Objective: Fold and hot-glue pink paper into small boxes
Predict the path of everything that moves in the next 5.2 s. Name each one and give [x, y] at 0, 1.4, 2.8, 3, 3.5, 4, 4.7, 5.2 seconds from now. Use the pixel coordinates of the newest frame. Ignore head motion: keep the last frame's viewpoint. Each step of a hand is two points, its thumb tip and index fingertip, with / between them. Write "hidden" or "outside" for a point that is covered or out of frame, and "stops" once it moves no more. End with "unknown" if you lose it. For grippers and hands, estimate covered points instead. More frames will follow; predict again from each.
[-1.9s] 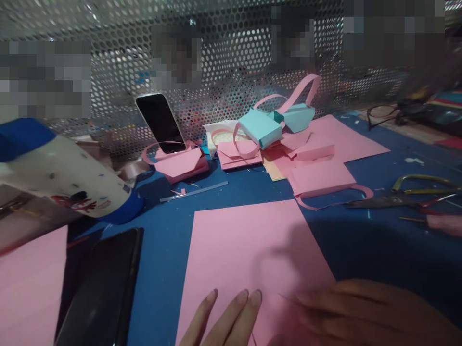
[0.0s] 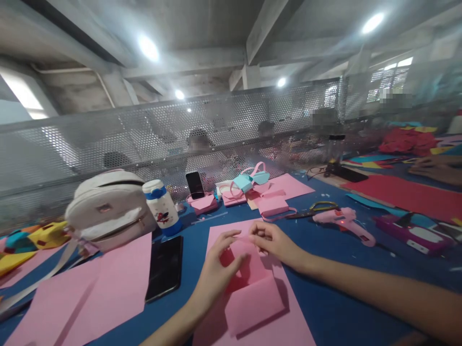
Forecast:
pink folded paper box: [253, 286] [253, 297] [253, 295] [252, 295] [248, 297] [247, 299] [246, 299] [244, 301]
left hand: [245, 250]/[246, 245] [242, 260]/[247, 269] [240, 246]/[247, 248] [240, 247]/[248, 247] [242, 252]/[249, 257] [251, 260]/[253, 256] [244, 256]/[249, 258] [247, 257]/[248, 263]
right hand: [246, 236]/[252, 240] [254, 264]/[248, 256] [255, 254]/[253, 256] [255, 256]/[253, 257] [254, 263]/[250, 262] [253, 258]/[253, 262] [248, 258]/[254, 260] [251, 264]/[261, 267]

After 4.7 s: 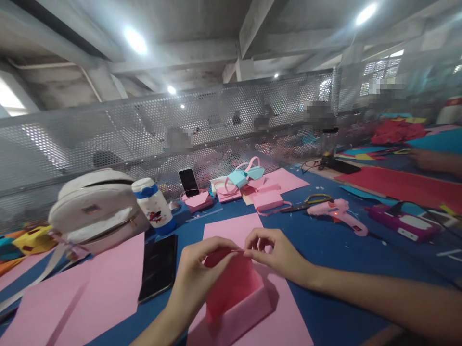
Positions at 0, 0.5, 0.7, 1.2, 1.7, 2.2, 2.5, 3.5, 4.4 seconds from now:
pink folded paper box: [238, 296] [236, 298] [235, 300] [238, 292] [241, 273] [251, 279] [252, 270] [250, 274] [253, 277]
left hand: [236, 252]/[240, 254] [239, 254]/[240, 259] [238, 251]/[239, 262] [230, 240]/[231, 235] [236, 243]/[230, 261] [245, 251]/[236, 268] [233, 240]/[238, 256] [236, 250]/[228, 275] [238, 249]/[227, 274]
right hand: [240, 254]/[246, 255] [243, 260]/[253, 263] [243, 259]/[253, 263] [245, 251]/[253, 255] [248, 233]/[250, 237] [245, 239]/[255, 239] [249, 226]/[256, 230] [233, 231]/[226, 246] [233, 236]/[227, 242]

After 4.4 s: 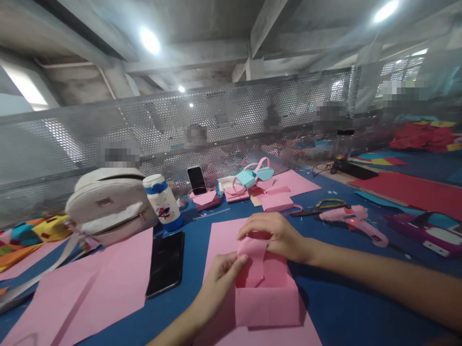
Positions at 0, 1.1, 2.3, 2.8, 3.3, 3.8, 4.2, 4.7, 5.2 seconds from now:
pink folded paper box: [266, 283] [262, 279] [258, 270] [245, 245] [241, 251] [245, 257] [253, 263] [259, 296] [270, 313]
left hand: [250, 252]/[237, 277] [247, 250]/[244, 273] [238, 240]/[249, 255] [227, 234]/[233, 234] [222, 231]/[216, 219] [227, 234]/[226, 235] [237, 237]/[232, 250] [246, 266]/[242, 254] [225, 277]/[248, 271]
right hand: [246, 238]/[239, 244] [243, 241]/[240, 248] [241, 239]/[236, 237] [244, 221]/[238, 209] [242, 222]/[250, 226] [242, 226]/[243, 223] [239, 241]/[245, 240] [257, 256]/[263, 258] [249, 257]/[245, 260]

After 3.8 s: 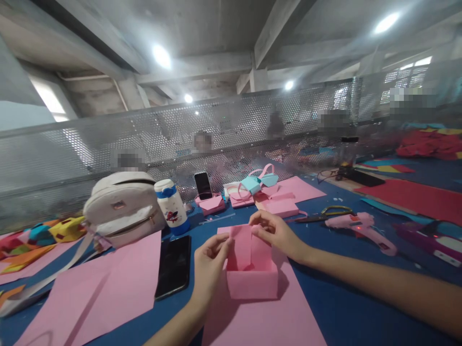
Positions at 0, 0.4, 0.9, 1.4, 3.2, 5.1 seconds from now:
pink folded paper box: [251, 262] [258, 268] [264, 298] [261, 286] [264, 272] [261, 286]
left hand: [236, 237]/[234, 238] [245, 239]/[240, 253] [253, 269]/[249, 257] [233, 280]/[255, 275] [240, 248]/[244, 252] unknown
right hand: [250, 229]/[250, 226] [246, 244]/[252, 243] [264, 260]/[270, 262] [255, 262]/[252, 264] [260, 245]/[259, 252] unknown

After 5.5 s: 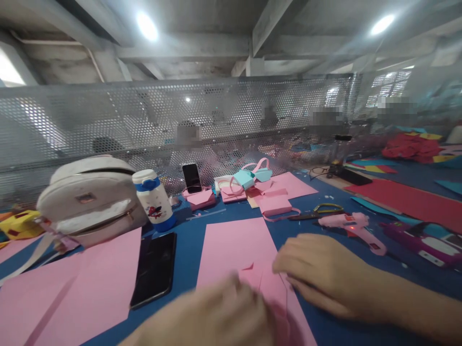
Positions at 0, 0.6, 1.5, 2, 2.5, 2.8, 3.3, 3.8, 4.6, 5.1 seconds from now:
pink folded paper box: [260, 303] [260, 303] [241, 243] [249, 261] [253, 262] [252, 262] [261, 285] [261, 288] [259, 289] [260, 293]
left hand: [243, 278]/[244, 270] [238, 253]/[236, 257] [226, 230]/[222, 240] [224, 238]/[220, 246] [230, 244]/[229, 246] [232, 248]/[230, 250] [241, 256]/[239, 261] stops
right hand: [291, 283]/[278, 282] [268, 260]/[269, 260] [241, 231]/[243, 229] [236, 234]/[244, 228] [237, 246]/[235, 246] [239, 237]/[236, 243] [239, 248]/[236, 240] [242, 252]/[240, 253] [246, 245]/[242, 252] [246, 245]/[243, 255]

